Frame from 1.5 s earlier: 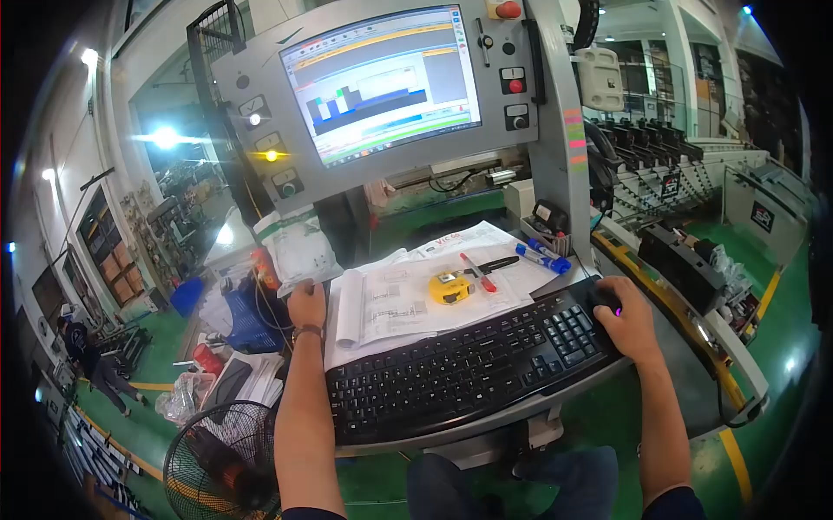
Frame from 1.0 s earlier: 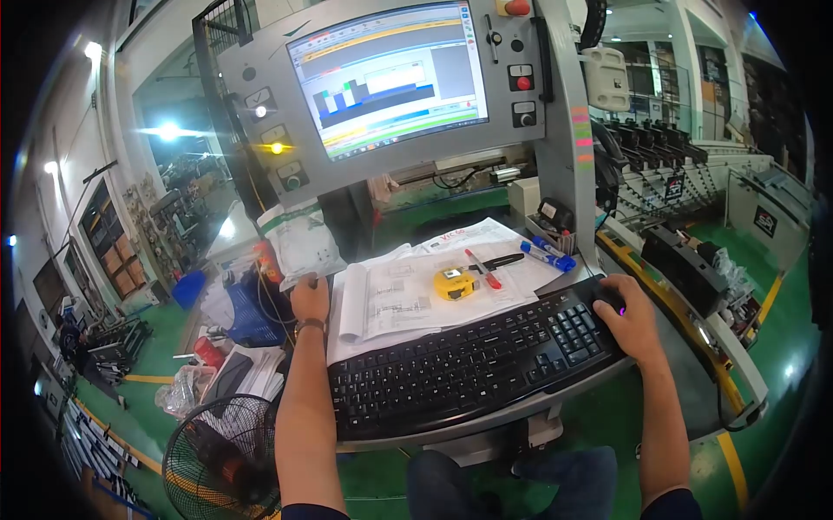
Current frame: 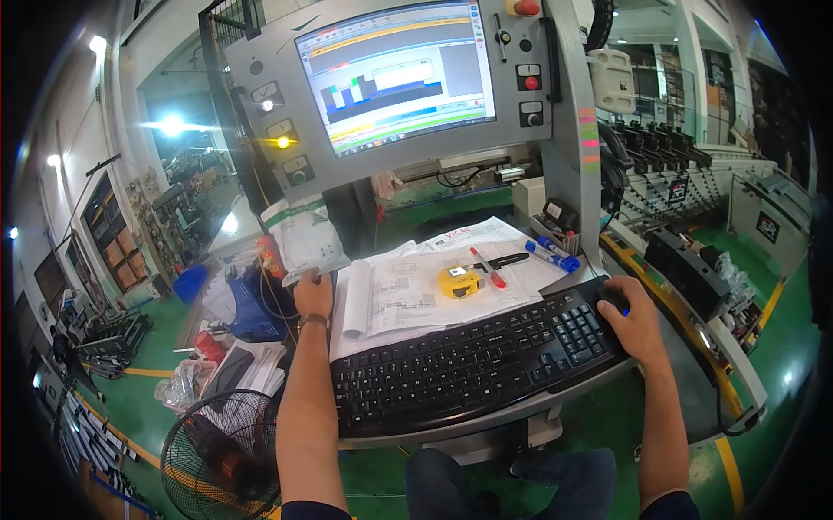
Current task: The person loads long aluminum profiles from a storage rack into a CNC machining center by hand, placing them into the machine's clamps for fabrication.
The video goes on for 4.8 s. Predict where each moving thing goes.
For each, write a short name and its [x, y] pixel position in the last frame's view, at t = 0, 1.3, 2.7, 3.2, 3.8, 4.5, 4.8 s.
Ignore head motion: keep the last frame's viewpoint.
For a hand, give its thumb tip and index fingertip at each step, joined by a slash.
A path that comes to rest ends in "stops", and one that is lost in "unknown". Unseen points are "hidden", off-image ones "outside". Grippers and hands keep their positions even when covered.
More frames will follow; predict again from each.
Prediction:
black computer mouse: [614, 300] [616, 300] [625, 299] [655, 305] [657, 303] hidden hidden
left hand: [325, 274]/[316, 270] [318, 265]/[303, 256] [320, 194]/[295, 175] [370, 204]/[374, 196] [590, 474]/[597, 451] [627, 489]/[623, 481] [666, 464]/[649, 463]
right hand: [607, 306]/[613, 285] [609, 305]/[616, 286] [619, 303]/[625, 287] [658, 294]/[655, 297] [648, 301]/[651, 298] [741, 455]/[744, 449] unknown

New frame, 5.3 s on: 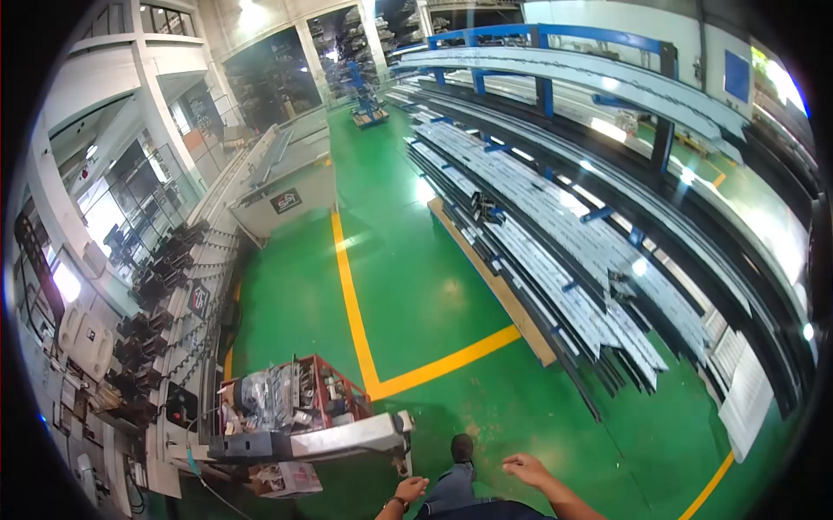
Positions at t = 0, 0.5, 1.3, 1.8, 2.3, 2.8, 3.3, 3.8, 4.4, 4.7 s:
left hand: [428, 478]/[426, 481] [393, 420]/[391, 428] [449, 336]/[457, 343] [334, 271]/[337, 278] [345, 204]/[345, 211] [349, 198]/[349, 205] [335, 164]/[335, 167] [350, 151]/[349, 156] [346, 144]/[344, 149] [335, 132]/[336, 135]
right hand: [504, 466]/[505, 464] [506, 353]/[505, 359] [396, 218]/[397, 223] [429, 219]/[430, 221] [413, 198]/[415, 202] [384, 150]/[386, 153] [386, 154]/[389, 158] [390, 134]/[391, 137] [377, 129]/[378, 132] [370, 126]/[373, 128]

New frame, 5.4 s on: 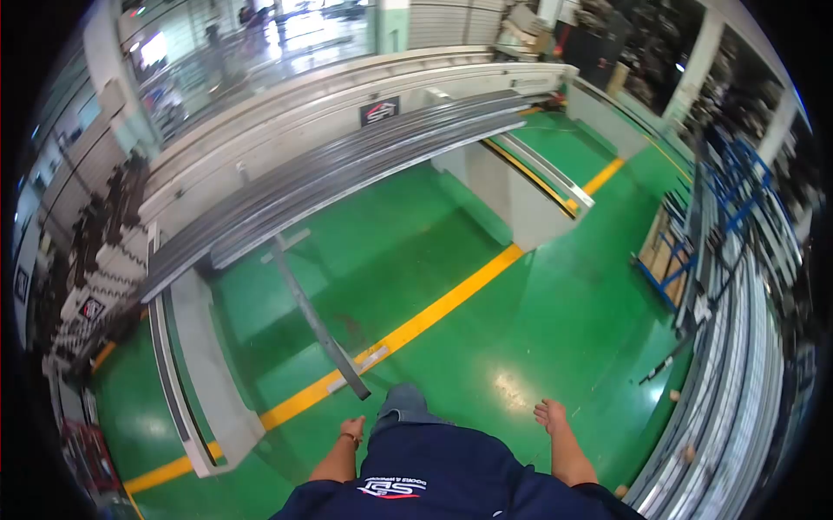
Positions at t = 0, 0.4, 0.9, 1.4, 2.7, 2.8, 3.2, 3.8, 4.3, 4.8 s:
gray metal support stand: [297, 292] [286, 268] [277, 259] [277, 271] [317, 236] stops
shorter gray aluminum profile: [361, 175] [361, 175] [361, 175] [349, 201] [369, 208] [371, 207] [369, 210] [390, 260] [333, 334] [356, 321]
left hand: [363, 416]/[359, 423] [353, 359]/[349, 379] [353, 354]/[347, 376] [354, 352]/[350, 372] [383, 209]/[375, 227] [374, 191]/[371, 209] [351, 169]/[353, 174] [347, 217]/[348, 221] [230, 334]/[236, 334] [221, 349]/[234, 350]
right hand: [544, 399]/[541, 400] [514, 330]/[512, 335] [473, 194]/[476, 207] [411, 150]/[409, 162] [438, 139]/[434, 149] [443, 135]/[439, 143] [447, 142]/[446, 145] [466, 175]/[464, 176] [365, 257]/[361, 262] [344, 312]/[348, 315]

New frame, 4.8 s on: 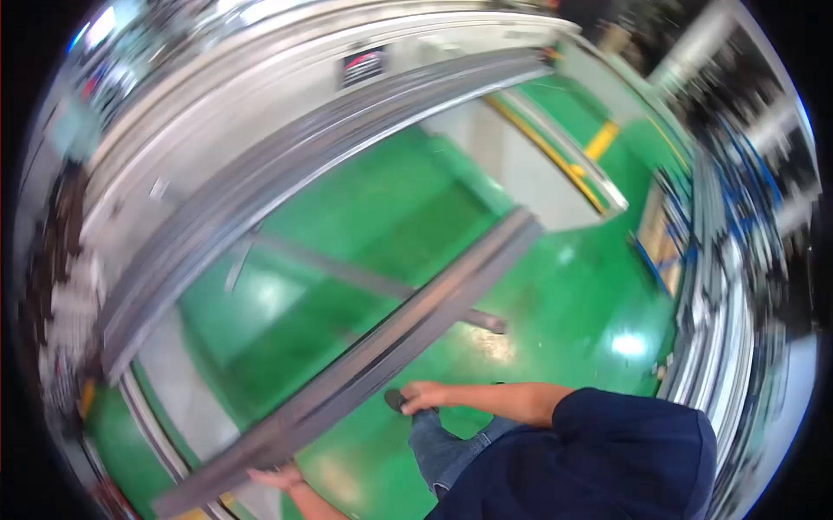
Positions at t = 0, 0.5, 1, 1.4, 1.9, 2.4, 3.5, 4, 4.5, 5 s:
shorter gray aluminum profile: [377, 357] [406, 249] stops
left hand: [248, 472]/[256, 453] [505, 397]/[492, 402] [546, 382]/[534, 390] [570, 345]/[558, 348] [618, 250]/[607, 253] [633, 237]/[626, 239] [641, 142]/[637, 145] [647, 152]/[641, 155] [648, 141]/[642, 142] [677, 135]/[673, 137]
right hand: [406, 413]/[403, 403] [574, 395]/[573, 401] [610, 428]/[604, 431] [628, 379]/[621, 382] [661, 318]/[656, 321] [666, 286]/[662, 290] [675, 200]/[672, 203] [681, 178]/[679, 180] [679, 175]/[677, 178] [690, 170]/[686, 173]

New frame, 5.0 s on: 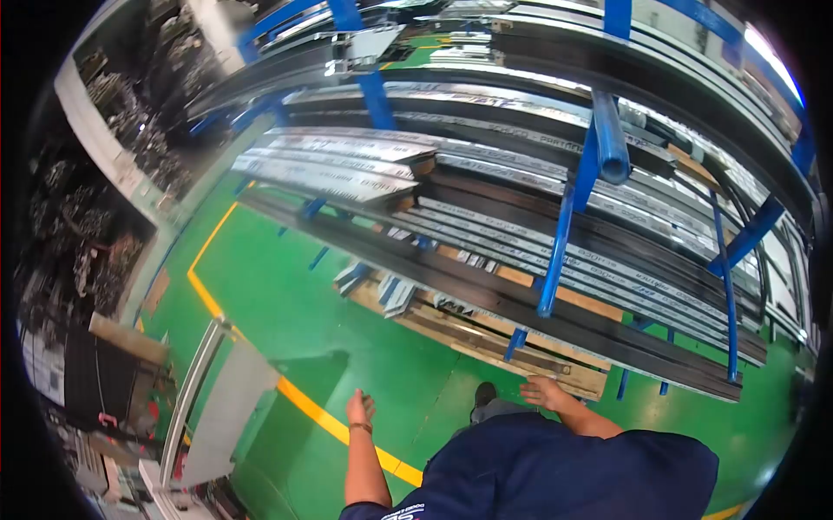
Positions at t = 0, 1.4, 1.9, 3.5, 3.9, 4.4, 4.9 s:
long dark gray aluminum profile: [462, 283] [504, 325] [500, 415] hidden hidden hidden hidden
left hand: [356, 389]/[361, 391] [392, 247]/[404, 253] [376, 304]/[393, 307] unknown
right hand: [527, 378]/[525, 379] [566, 338]/[559, 331] [569, 460]/[566, 444] unknown

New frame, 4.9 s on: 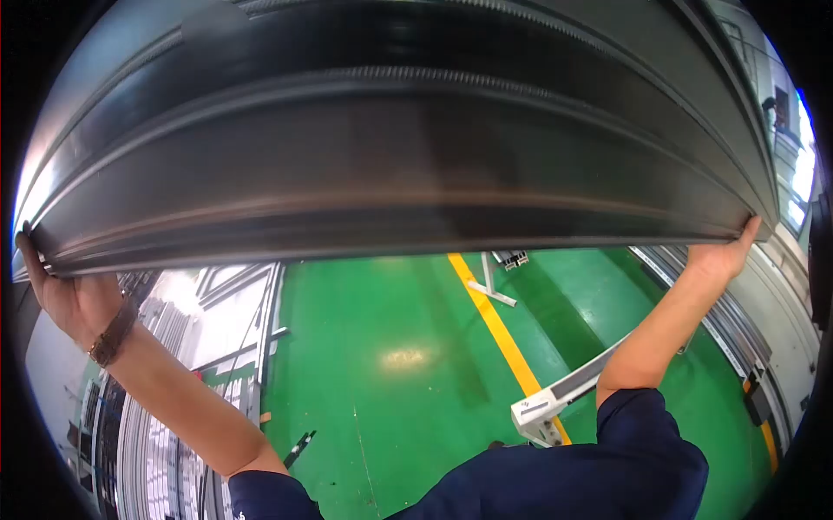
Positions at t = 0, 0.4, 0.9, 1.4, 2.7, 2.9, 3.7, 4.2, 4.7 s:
long dark gray aluminum profile: [397, 143] [385, 142] [364, 159] [416, 152] [472, 151] [481, 159] [484, 171] [472, 158] [444, 144]
left hand: [33, 244]/[37, 221] [207, 170]/[215, 155] [293, 150]/[303, 143] [374, 138]/[382, 139] [453, 141]/[457, 148] [462, 147]/[465, 154] [463, 152]/[467, 161] [457, 158]/[458, 166] [392, 170]/[392, 173]
right hand: [759, 219]/[743, 186] [643, 173]/[641, 164] [504, 189]/[517, 185] [479, 176]/[490, 180] [493, 166]/[496, 170] [501, 173]/[503, 177] [501, 187]/[498, 194] [479, 164]/[476, 169] [425, 157]/[425, 161]

